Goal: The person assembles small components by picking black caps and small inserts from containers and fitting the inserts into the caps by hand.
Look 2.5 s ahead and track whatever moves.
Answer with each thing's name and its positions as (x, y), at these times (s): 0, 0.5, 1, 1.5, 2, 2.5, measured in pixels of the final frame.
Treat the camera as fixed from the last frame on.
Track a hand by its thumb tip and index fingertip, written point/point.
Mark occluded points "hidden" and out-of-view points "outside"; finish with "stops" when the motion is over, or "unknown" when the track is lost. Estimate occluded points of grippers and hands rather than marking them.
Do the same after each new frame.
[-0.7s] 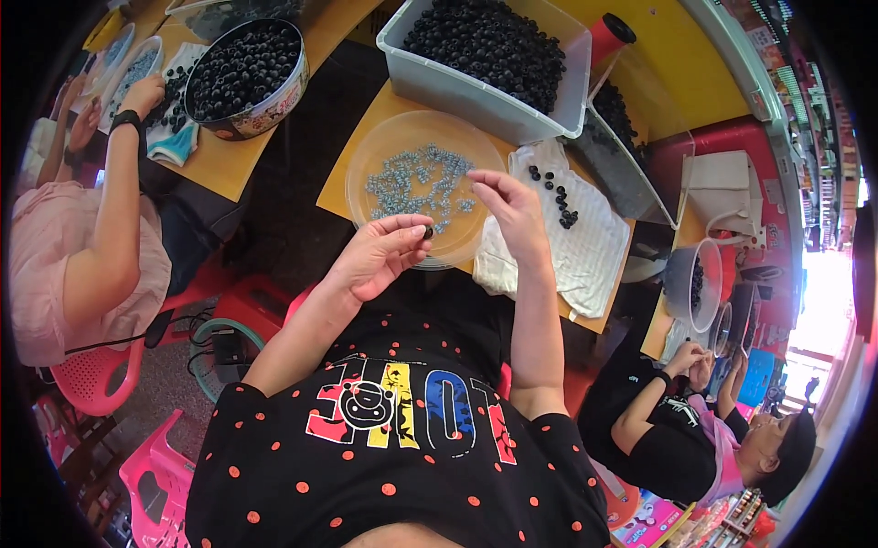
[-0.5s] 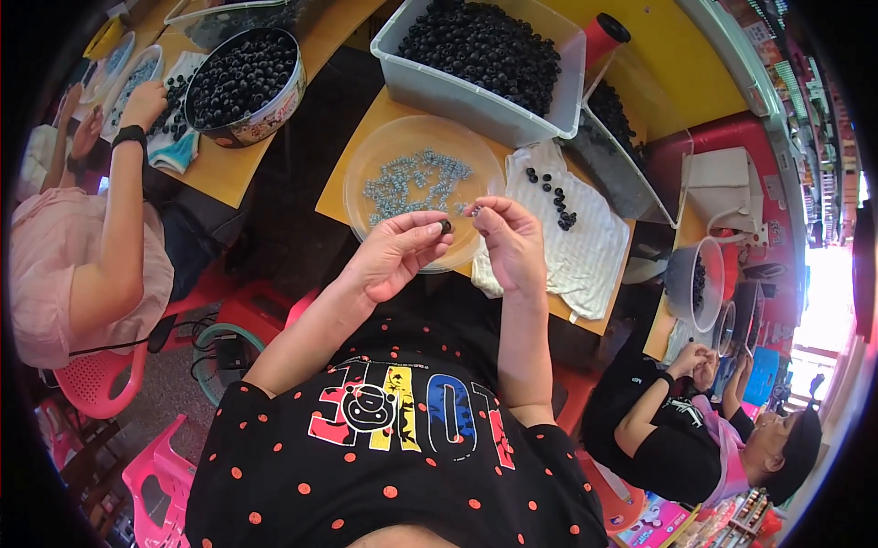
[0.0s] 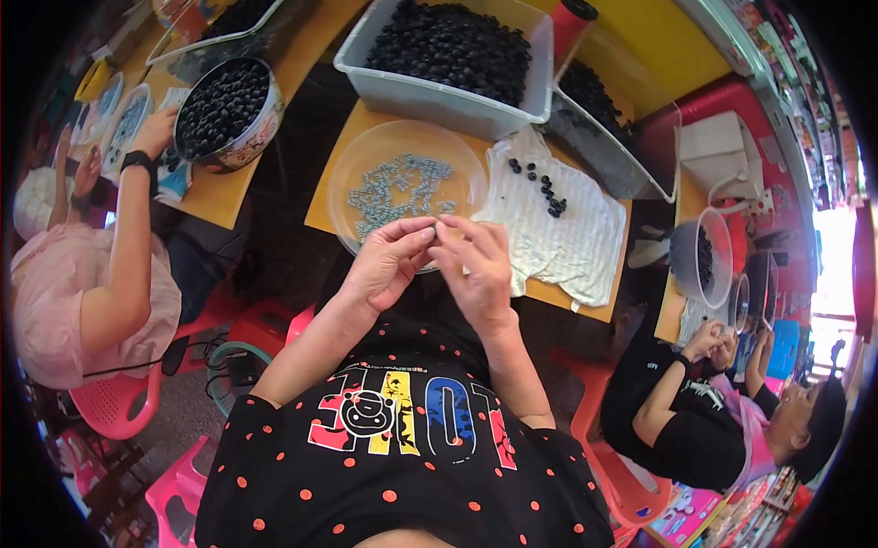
black round cap: (435, 233) (443, 244) (452, 241) (474, 241) (469, 243) (468, 258)
small black plastic cap: hidden hidden (548, 230) (500, 242) (474, 247) (471, 262)
left hand: (426, 231)/(433, 219) (432, 243)/(438, 231) (441, 238)/(446, 229) (460, 239)/(466, 231) (457, 242)/(464, 233) (457, 249)/(466, 241)
right hand: (439, 250)/(443, 228) (562, 219)/(568, 213) (553, 235)/(549, 226) (503, 249)/(505, 232) (479, 257)/(484, 243) (469, 269)/(477, 247)

